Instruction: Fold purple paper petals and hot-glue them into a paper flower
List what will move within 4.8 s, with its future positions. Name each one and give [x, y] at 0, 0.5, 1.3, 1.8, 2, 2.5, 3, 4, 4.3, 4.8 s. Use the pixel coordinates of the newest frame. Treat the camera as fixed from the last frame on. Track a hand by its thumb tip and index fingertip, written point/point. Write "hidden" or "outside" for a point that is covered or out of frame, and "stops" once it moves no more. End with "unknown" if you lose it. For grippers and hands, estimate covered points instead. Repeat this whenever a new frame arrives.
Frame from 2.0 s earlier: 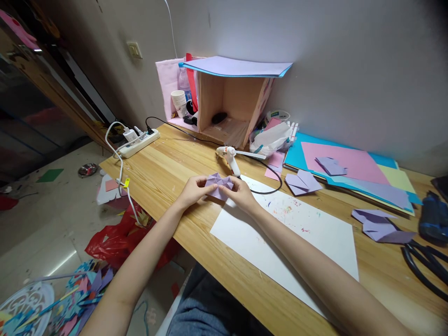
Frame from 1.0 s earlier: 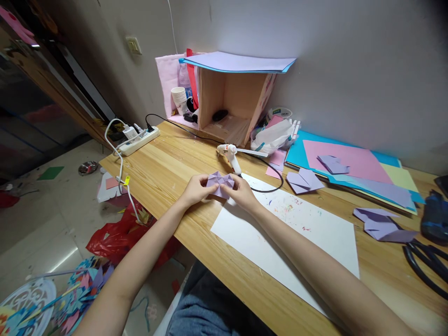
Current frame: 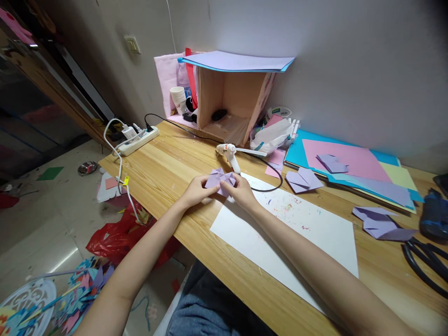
folded purple paper petal: [220, 181] [220, 180] [209, 169] [214, 173] [214, 174] [205, 166] [204, 166] [212, 171] stops
left hand: [221, 187]/[221, 187] [220, 186]/[221, 183] [210, 174]/[208, 172] [214, 178]/[213, 174] [214, 179]/[213, 176] [205, 171]/[204, 172] [204, 170]/[202, 172] [212, 176]/[211, 172] [212, 177]/[211, 173] [214, 178]/[213, 175]
right hand: [222, 182]/[222, 182] [222, 181]/[223, 182] [225, 177]/[221, 178] [230, 173]/[227, 168] [230, 173]/[228, 174] [234, 170]/[230, 173] [231, 174]/[229, 176] [235, 192]/[232, 191] [236, 188]/[235, 191] [241, 190]/[239, 190]

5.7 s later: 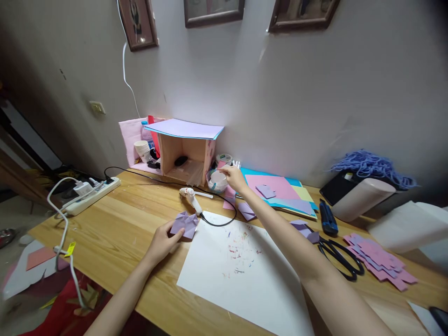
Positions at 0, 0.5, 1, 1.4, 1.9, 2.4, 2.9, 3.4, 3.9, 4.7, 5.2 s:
folded purple paper petal: [185, 225] [194, 227] [245, 234] [238, 227] [275, 210] [274, 214] [274, 214] [295, 196] stops
folded purple paper petal: [305, 231] [305, 231] [305, 231] [305, 231] [305, 231] [305, 231] [305, 231] [305, 231] [280, 230] [176, 222] [175, 227]
white hot glue gun: [190, 196] [190, 196] [190, 196] [190, 196] [190, 196] [190, 196] [190, 196] [190, 196] [190, 196] [190, 197] [197, 204]
left hand: [184, 230]/[187, 225] [194, 233]/[195, 228] [245, 239]/[245, 238] [239, 232]/[238, 230] [238, 231]/[240, 234] [239, 230]/[239, 233] [239, 230]/[239, 233] [239, 230]/[239, 232] [241, 227]/[241, 223] [173, 215]/[172, 217] [168, 217]/[169, 219]
right hand: [223, 173]/[217, 172] [231, 178]/[229, 180] [235, 173]/[231, 178] [241, 224]/[239, 218] [278, 205]/[276, 205] [284, 208]/[283, 204] [283, 216]/[281, 211] [309, 224]/[303, 214] [285, 218]/[284, 218] [194, 208]/[199, 201] [196, 217]/[195, 218]

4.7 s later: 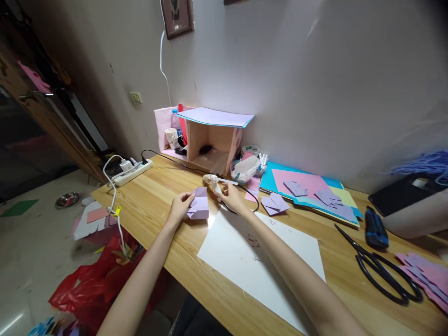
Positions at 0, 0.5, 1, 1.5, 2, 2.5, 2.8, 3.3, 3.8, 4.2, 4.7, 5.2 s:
white hot glue gun: [213, 183] [219, 189] [221, 195] [221, 196] [221, 195] [220, 195] [221, 195] [222, 194] [222, 194] [215, 183] [211, 185] [211, 185]
right hand: [217, 193]/[221, 188] [218, 200]/[217, 202] [220, 205]/[221, 209] [219, 205]/[220, 211] [219, 206]/[219, 212] [218, 205]/[218, 210] [218, 204]/[218, 210] [219, 204]/[220, 210] [219, 203]/[221, 210] [213, 192]/[213, 193] [219, 203]/[222, 200] [209, 221]/[209, 218]

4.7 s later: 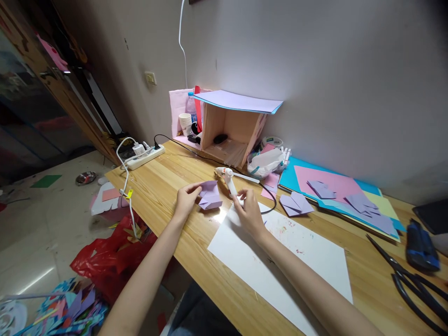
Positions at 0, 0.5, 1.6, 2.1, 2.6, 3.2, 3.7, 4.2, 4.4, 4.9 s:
folded purple paper petal: [209, 195] [211, 201] [213, 201] [215, 203] [220, 208] [220, 207] [220, 213] [221, 220] [220, 222] [220, 204]
left hand: [203, 188]/[204, 183] [207, 191]/[208, 185] [214, 194]/[212, 189] [217, 198]/[213, 192] [223, 207]/[220, 193] [222, 206]/[221, 195] [223, 205]/[223, 206] [225, 208]/[225, 212] [224, 210]/[224, 213] [217, 197]/[217, 198]
right hand: [234, 197]/[237, 193] [222, 214]/[222, 211] [224, 212]/[224, 211] [228, 204]/[230, 204] [227, 206]/[231, 212] [228, 206]/[228, 210] [228, 204]/[227, 207] [228, 208]/[228, 209] [228, 210]/[228, 211] [233, 200]/[230, 204]

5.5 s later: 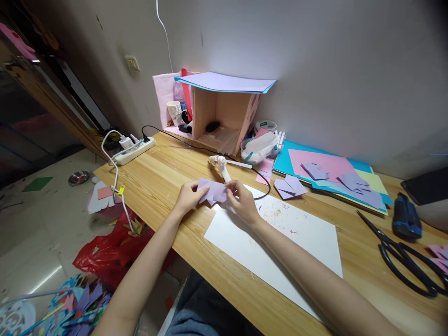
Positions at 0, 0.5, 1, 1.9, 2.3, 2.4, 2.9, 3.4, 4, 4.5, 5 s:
folded purple paper petal: [213, 192] [197, 179] [194, 180] [197, 179] [197, 178] [197, 179] [197, 179] [196, 178] [194, 177] stops
white hot glue gun: [219, 164] [219, 165] [232, 172] [228, 175] [228, 176] [228, 176] [227, 176] [225, 177] [224, 177] [226, 176] [220, 164]
left hand: [209, 187]/[210, 187] [191, 178]/[192, 183] [189, 180]/[189, 186] [192, 180]/[189, 189] [192, 180]/[189, 189] [192, 180]/[189, 189] [192, 180]/[189, 189] [192, 179]/[189, 189] [188, 178]/[187, 186] [186, 177]/[186, 183] [185, 174]/[189, 184]
right hand: [229, 190]/[226, 188] [220, 179]/[218, 173] [230, 184]/[228, 181] [226, 187]/[223, 188] [225, 188]/[222, 187] [225, 188]/[223, 189] [225, 188]/[223, 190] [224, 189]/[222, 191] [223, 190]/[222, 193] [224, 188]/[224, 189] [220, 174]/[220, 172]

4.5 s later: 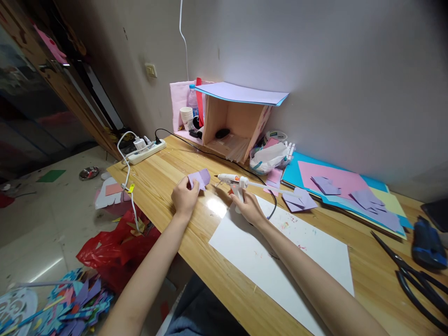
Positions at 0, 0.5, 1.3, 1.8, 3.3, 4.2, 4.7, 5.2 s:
folded purple paper petal: [199, 179] [202, 179] [223, 196] stops
white hot glue gun: [235, 183] [229, 170] stops
left hand: [195, 180]/[194, 187] [194, 178]/[197, 187] [219, 191]/[215, 201] [220, 193]/[217, 202] [224, 196]/[224, 193] [226, 199]/[225, 196] [226, 198]/[226, 193] [224, 195]/[224, 196]
right hand: [232, 194]/[231, 196] [228, 181]/[228, 178] [230, 199]/[226, 202] [229, 199]/[228, 205] [235, 195]/[229, 199] [229, 198]/[225, 201] [230, 199]/[227, 200] [228, 199]/[229, 205]

